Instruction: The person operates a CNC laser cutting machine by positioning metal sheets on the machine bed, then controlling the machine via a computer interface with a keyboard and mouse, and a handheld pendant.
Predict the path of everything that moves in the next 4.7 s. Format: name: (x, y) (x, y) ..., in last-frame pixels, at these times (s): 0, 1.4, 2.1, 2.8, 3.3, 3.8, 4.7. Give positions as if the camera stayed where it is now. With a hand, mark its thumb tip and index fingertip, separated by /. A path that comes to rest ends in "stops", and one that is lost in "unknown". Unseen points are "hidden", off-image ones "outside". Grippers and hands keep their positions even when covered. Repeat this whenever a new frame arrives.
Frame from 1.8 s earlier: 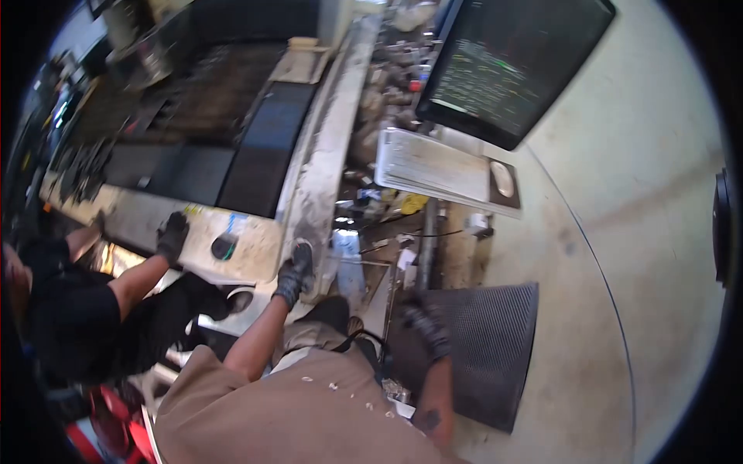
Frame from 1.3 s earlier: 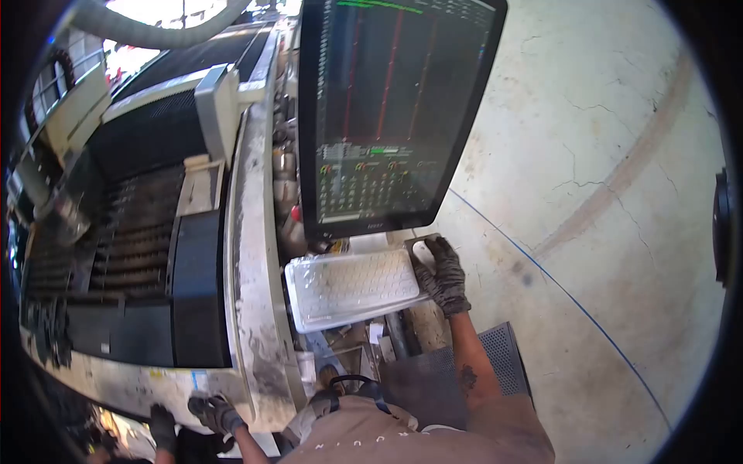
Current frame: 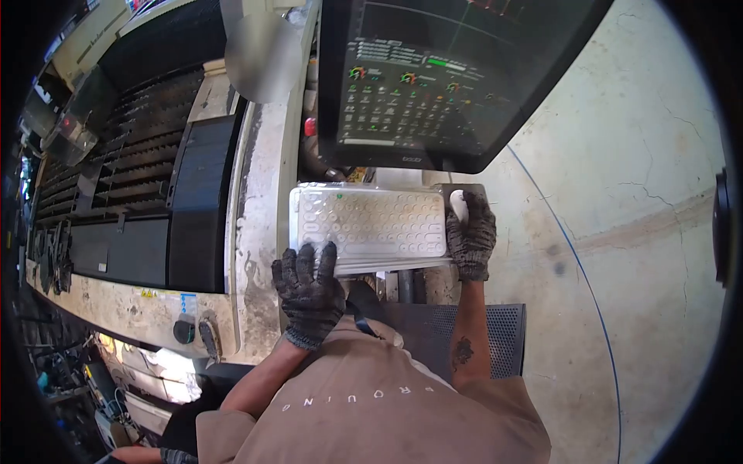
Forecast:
left hand: (332, 279)/(327, 247) (344, 268)/(331, 237) (344, 267)/(329, 239) (353, 267)/(327, 239) (342, 270)/(322, 239) stops

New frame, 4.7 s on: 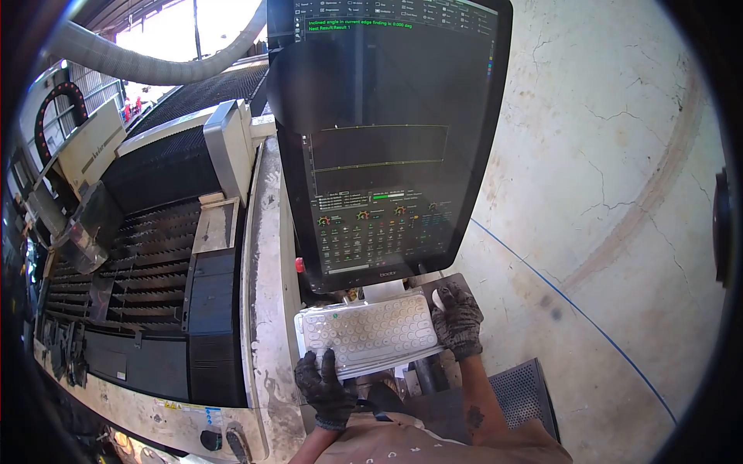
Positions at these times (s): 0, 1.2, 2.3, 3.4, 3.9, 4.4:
left hand: (352, 373)/(326, 352) (345, 376)/(325, 353) (346, 385)/(331, 359) (345, 384)/(328, 361) (346, 384)/(327, 360) (391, 337)/(388, 313)

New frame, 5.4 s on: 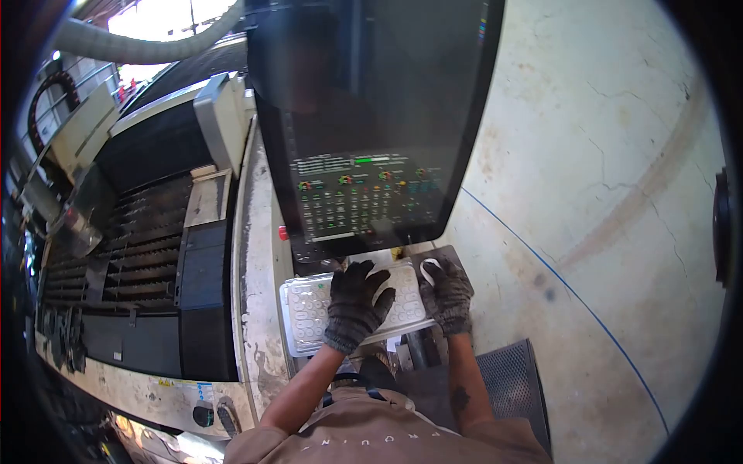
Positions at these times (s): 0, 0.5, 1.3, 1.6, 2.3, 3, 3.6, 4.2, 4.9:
left hand: (391, 295)/(383, 275) (316, 315)/(293, 298) (316, 314)/(296, 297) (316, 314)/(297, 298) (317, 316)/(297, 299) (316, 315)/(297, 301) (313, 317)/(297, 303) (319, 317)/(300, 299) (308, 315)/(293, 300)
right hand: (424, 284)/(427, 265) (425, 284)/(429, 265) (428, 281)/(436, 262) (428, 280)/(437, 260) (428, 277)/(434, 260) (424, 279)/(428, 261) (427, 275)/(432, 257) (426, 281)/(430, 264) (376, 309)/(385, 283)

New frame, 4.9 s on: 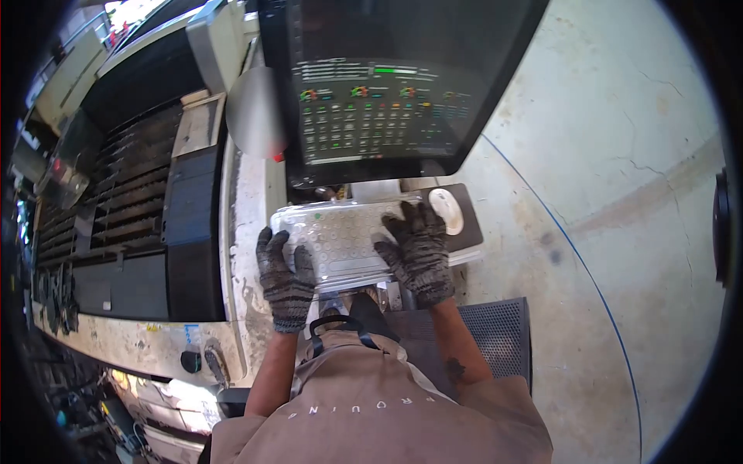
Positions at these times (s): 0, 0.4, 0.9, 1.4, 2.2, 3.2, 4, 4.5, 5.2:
left hand: (301, 250)/(285, 233) (308, 250)/(291, 235) (329, 255)/(313, 226) (321, 253)/(292, 225) (314, 251)/(290, 229) stops
right hand: (378, 246)/(390, 218) (380, 245)/(387, 222) (387, 240)/(395, 217) (401, 231)/(410, 211) (438, 217)/(449, 198) stops

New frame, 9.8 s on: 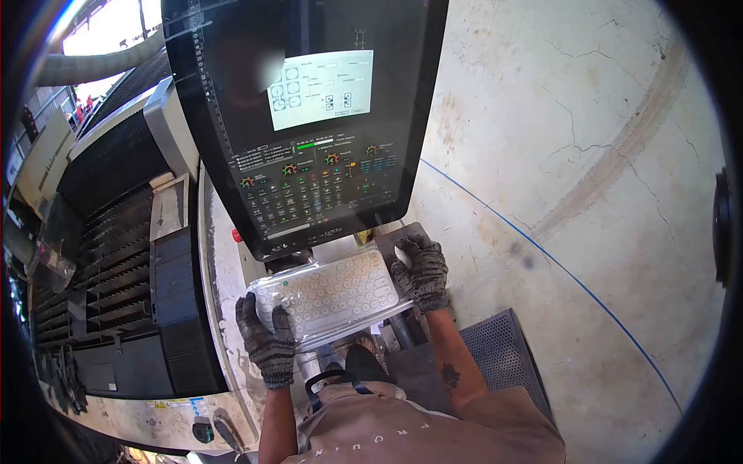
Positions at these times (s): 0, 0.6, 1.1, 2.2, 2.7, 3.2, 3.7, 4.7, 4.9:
left hand: (277, 310)/(248, 296) (280, 310)/(254, 295) (273, 320)/(260, 309) (299, 333)/(272, 319) (293, 324)/(265, 310) (291, 321)/(266, 307) (289, 316)/(264, 301) (300, 311)/(269, 290) (293, 310)/(264, 290)

